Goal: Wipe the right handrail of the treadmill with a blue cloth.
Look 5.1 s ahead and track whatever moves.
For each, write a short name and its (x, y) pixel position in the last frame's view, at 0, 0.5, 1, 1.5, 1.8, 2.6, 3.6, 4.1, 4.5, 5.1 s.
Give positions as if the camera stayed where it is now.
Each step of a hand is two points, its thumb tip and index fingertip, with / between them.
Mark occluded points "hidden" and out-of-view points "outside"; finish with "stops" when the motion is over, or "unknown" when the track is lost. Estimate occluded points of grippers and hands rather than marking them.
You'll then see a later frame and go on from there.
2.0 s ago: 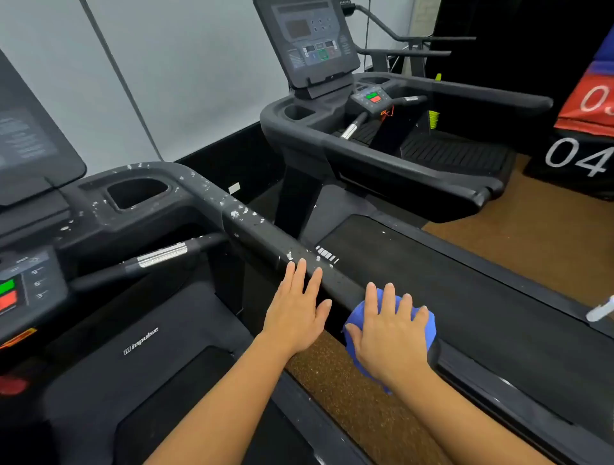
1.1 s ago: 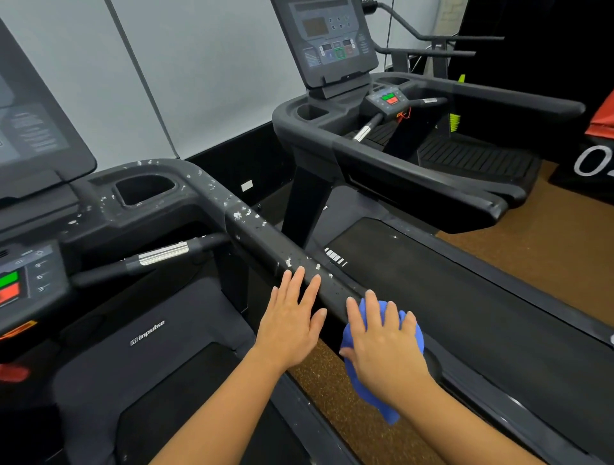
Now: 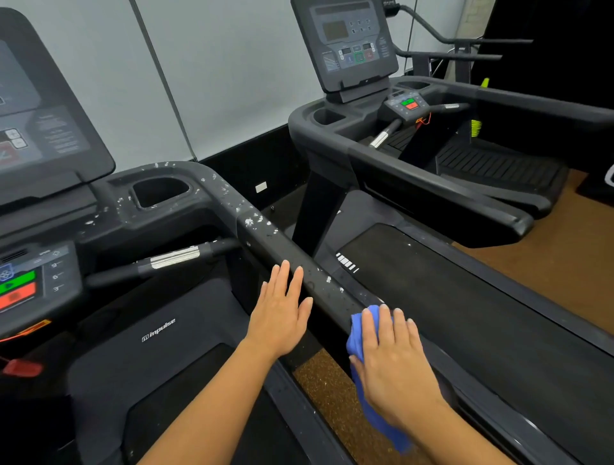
blue cloth: (380, 372) (368, 364) (361, 353) (351, 343) (342, 329) (334, 324) (324, 308) (321, 305) (322, 301) (305, 288)
left hand: (309, 296)/(297, 265) (309, 297)/(298, 264) (305, 292)/(299, 263) (296, 283)/(287, 251) (291, 283)/(287, 252) (286, 275)/(278, 241) (286, 276)/(276, 242) (287, 276)/(276, 243) (286, 279)/(276, 243) (275, 282)/(276, 244)
right hand: (358, 350)/(381, 331) (356, 355)/(361, 321) (343, 343)/(354, 316) (330, 330)/(343, 306) (317, 303)/(346, 293) (315, 294)/(344, 290) (301, 280)/(325, 260) (295, 279)/(320, 257) (296, 281)/(315, 255) (284, 277)/(298, 245)

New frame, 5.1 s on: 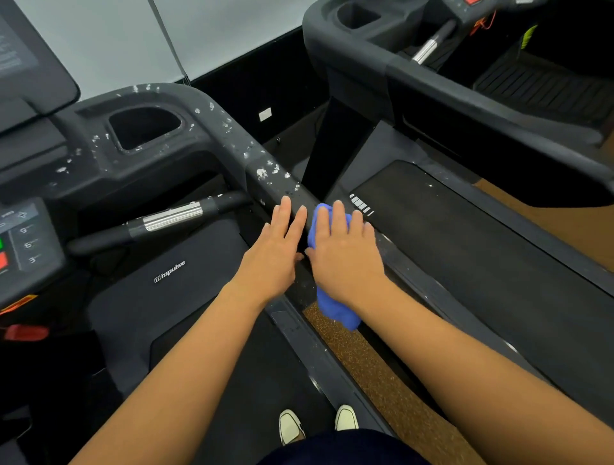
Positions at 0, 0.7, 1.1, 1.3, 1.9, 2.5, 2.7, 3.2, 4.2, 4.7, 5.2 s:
blue cloth: (336, 264) (343, 269) (324, 274) (341, 277) (346, 277) (345, 266) (344, 264) (329, 251) (316, 249) (314, 239) (308, 234)
left hand: (298, 254)/(299, 206) (276, 246)/(295, 199) (283, 240)/(295, 200) (297, 234)/(297, 207) (298, 235)/(290, 199) (294, 233)/(291, 199) (276, 233)/(290, 203) (276, 205)/(277, 187) (275, 207)/(274, 184) stops
right hand: (310, 249)/(327, 208) (335, 315)/(311, 275) (337, 331)/(312, 298) (347, 321)/(327, 290) (311, 263)/(334, 214) (317, 264)/(317, 225) (314, 243)/(328, 208) (295, 229)/(317, 193) (294, 220)/(327, 199) (288, 209)/(315, 180) (282, 206)/(307, 183)

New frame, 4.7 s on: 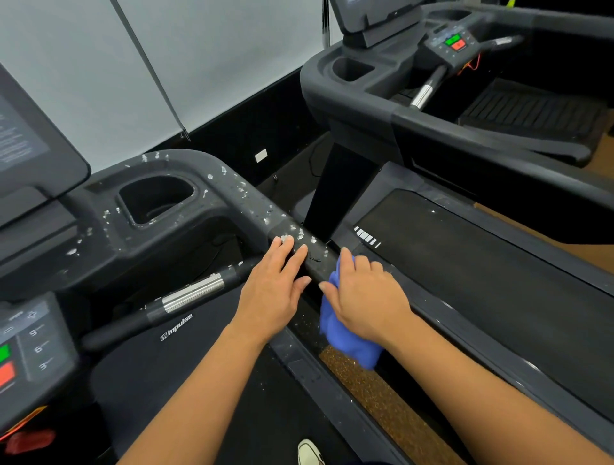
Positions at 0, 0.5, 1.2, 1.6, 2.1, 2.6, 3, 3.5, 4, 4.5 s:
blue cloth: (353, 311) (345, 304) (350, 310) (350, 311) (353, 308) (340, 292) (333, 291) (322, 278) (310, 268) (313, 274)
left hand: (306, 276)/(299, 249) (304, 276)/(301, 248) (301, 277)/(300, 248) (299, 280)/(300, 249) (299, 280)/(301, 248) (300, 273)/(301, 247) (264, 256)/(269, 224) (268, 263)/(266, 225) (259, 258)/(264, 213) (258, 258)/(265, 215)
right hand: (323, 281)/(345, 245) (316, 279)/(335, 247) (324, 297)/(337, 264) (327, 298)/(336, 265) (339, 271)/(357, 280) (320, 259)/(338, 261) (312, 305)/(330, 244) (307, 296)/(309, 240) (293, 283)/(296, 232) (295, 286)/(281, 244)

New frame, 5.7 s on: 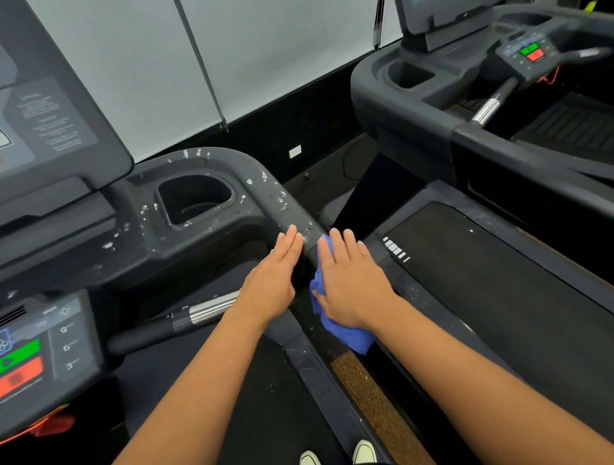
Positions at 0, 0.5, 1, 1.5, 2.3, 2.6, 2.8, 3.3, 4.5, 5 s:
blue cloth: (342, 295) (341, 284) (337, 294) (340, 293) (337, 291) (339, 296) (325, 275) (327, 280) (314, 263) (314, 262)
left hand: (279, 273)/(299, 229) (276, 268)/(299, 230) (275, 268)/(298, 229) (279, 269)/(299, 230) (291, 245)/(296, 227) (291, 242)/(288, 210) (290, 242)/(287, 208) (289, 243)/(286, 207) (288, 245)/(286, 206) (281, 245)/(281, 211)
right hand: (314, 285)/(323, 233) (311, 315)/(300, 266) (316, 326)/(304, 296) (319, 267)/(343, 248) (306, 264)/(339, 228) (305, 272)/(336, 236) (289, 265)/(309, 229) (298, 276)/(315, 247) (283, 255)/(304, 221) (289, 249)/(302, 228)

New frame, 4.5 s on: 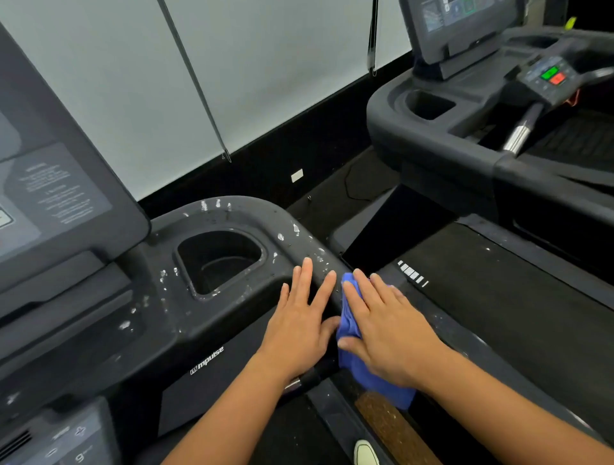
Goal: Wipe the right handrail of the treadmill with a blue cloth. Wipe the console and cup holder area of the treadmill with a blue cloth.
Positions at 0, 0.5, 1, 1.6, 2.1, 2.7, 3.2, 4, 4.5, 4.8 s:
blue cloth: (374, 340) (371, 336) (366, 331) (328, 294) (325, 284) (328, 296) (340, 304) (310, 272) (301, 266) (297, 266)
left hand: (336, 315)/(330, 269) (329, 316)/(323, 273) (299, 299)/(283, 260) (286, 287)/(283, 254) (269, 286)/(271, 254) (268, 293)/(270, 259) (279, 287)/(268, 258) (271, 287)/(263, 257) (266, 281)/(255, 253) (266, 281)/(257, 251)
right hand: (339, 335)/(351, 284) (343, 324)/(348, 291) (339, 316)/(344, 276) (304, 281)/(323, 238) (300, 285)/(298, 241) (310, 301)/(300, 267) (317, 291)/(320, 260) (287, 261)/(297, 235) (282, 256)/(276, 224) (276, 260)/(269, 228)

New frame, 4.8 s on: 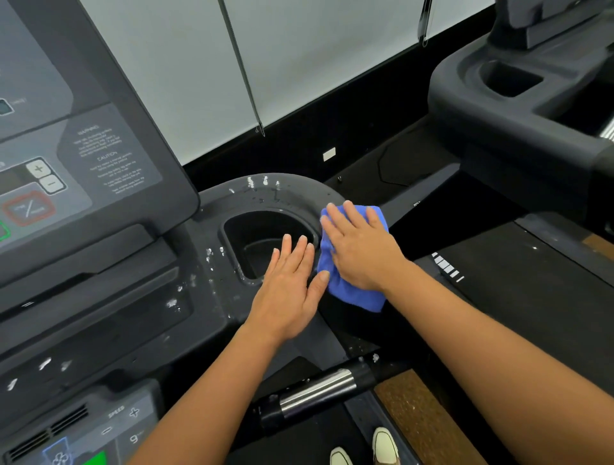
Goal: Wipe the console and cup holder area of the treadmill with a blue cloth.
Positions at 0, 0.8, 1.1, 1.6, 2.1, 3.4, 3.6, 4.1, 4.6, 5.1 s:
blue cloth: (353, 257) (345, 246) (351, 246) (334, 238) (329, 234) (318, 223) (333, 231) (318, 222) (298, 199) (280, 192)
left hand: (326, 273)/(311, 238) (308, 277)/(298, 248) (293, 269)/(282, 248) (287, 266)/(265, 250) (285, 266)/(253, 252) (278, 249)/(238, 230) (277, 249)/(237, 231) (276, 249)/(239, 229) (276, 248)/(238, 229) (275, 247)/(233, 227)
right hand: (331, 249)/(324, 213) (314, 238)/(310, 212) (322, 238)/(313, 213) (305, 227)/(307, 202) (300, 229)/(304, 207) (286, 217)/(281, 191) (305, 225)/(303, 211) (302, 213)/(314, 195) (275, 197)/(289, 168) (258, 214)/(260, 180)

